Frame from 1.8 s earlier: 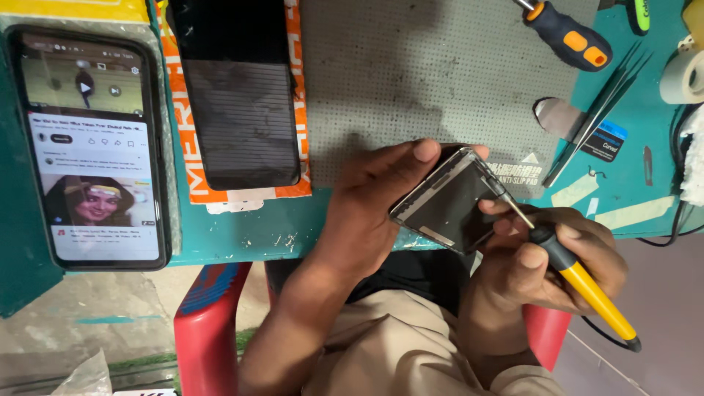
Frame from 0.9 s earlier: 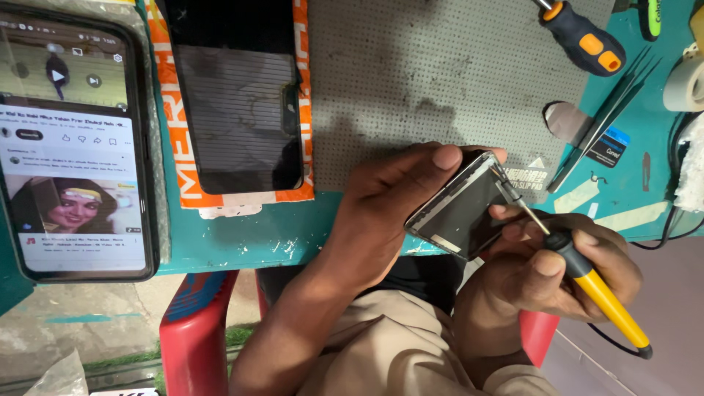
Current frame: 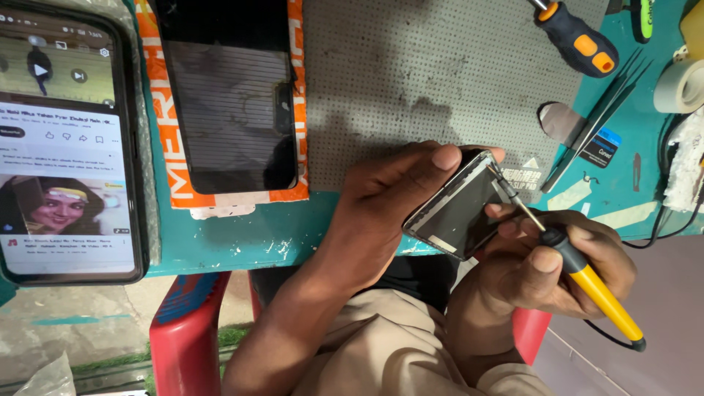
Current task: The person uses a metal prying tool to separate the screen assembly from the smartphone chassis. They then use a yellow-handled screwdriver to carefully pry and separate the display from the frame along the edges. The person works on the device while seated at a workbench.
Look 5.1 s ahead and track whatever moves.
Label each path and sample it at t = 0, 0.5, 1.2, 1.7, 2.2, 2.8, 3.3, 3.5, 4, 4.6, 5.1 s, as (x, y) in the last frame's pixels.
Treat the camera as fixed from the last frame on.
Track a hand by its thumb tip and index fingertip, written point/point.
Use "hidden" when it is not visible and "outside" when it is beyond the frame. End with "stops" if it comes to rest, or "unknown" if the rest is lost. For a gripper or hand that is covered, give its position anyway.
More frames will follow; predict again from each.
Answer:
yellow-handled screwdriver: (579, 272) (581, 273) (599, 264) (597, 262) (597, 262) (594, 262) (597, 263) (592, 261) stops
left hand: (446, 159)/(488, 158) (444, 160)/(485, 159) (439, 160)/(470, 174) (440, 160)/(457, 179) (440, 161)/(457, 176) (439, 163)/(460, 174) (442, 161)/(463, 183) (441, 162)/(465, 173) (434, 156)/(460, 175) (434, 156)/(460, 171) (433, 155)/(458, 168)
right hand: (556, 255)/(589, 238) (554, 260)/(590, 233) (567, 259)/(598, 224) stops

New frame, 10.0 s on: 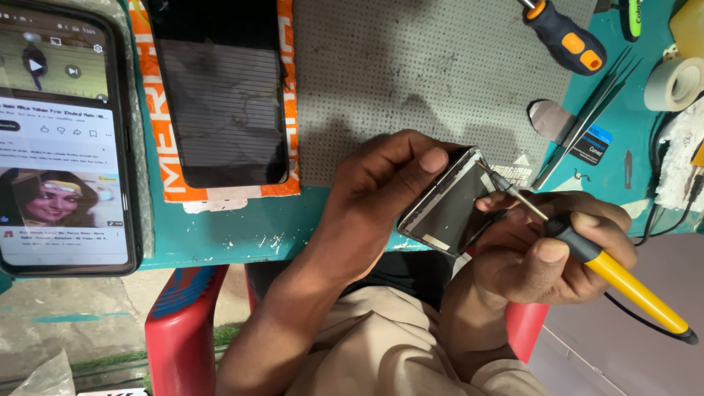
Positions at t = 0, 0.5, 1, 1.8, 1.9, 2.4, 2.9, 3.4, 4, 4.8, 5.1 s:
left hand: (434, 158)/(459, 170) (433, 160)/(469, 158) (431, 159)/(453, 170) (434, 157)/(452, 173) (433, 158)/(453, 172) (433, 156)/(451, 171) (431, 158)/(453, 169) (431, 161)/(451, 176) (434, 160)/(456, 170) (432, 159)/(452, 164) (434, 160)/(457, 160)

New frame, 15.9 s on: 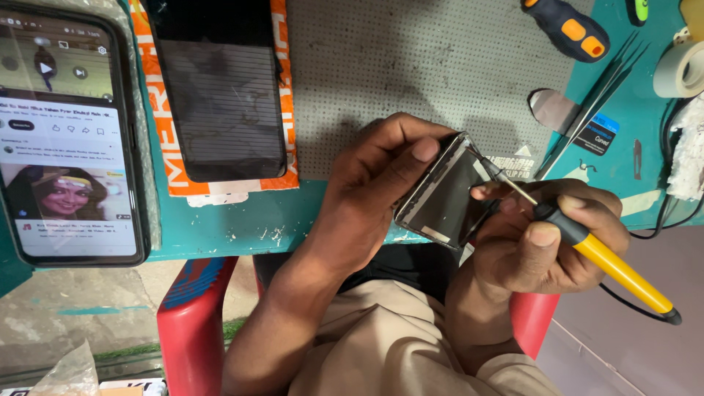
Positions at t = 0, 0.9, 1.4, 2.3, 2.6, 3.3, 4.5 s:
opened smartphone chassis: (444, 192) (445, 193) (444, 193) (441, 195) (444, 196) (440, 198) (473, 224)
left hand: (425, 146)/(447, 150) (423, 145)/(449, 149) (423, 147)/(449, 149) (423, 148)/(450, 141) (428, 148)/(452, 141) (424, 148)/(451, 139) (432, 175)/(476, 166)
right hand: (553, 230)/(574, 199) (553, 233)/(577, 202) (552, 231)/(576, 201) (550, 236)/(570, 201) (550, 232)/(574, 201) (555, 245)/(588, 215) (514, 219)/(571, 224)

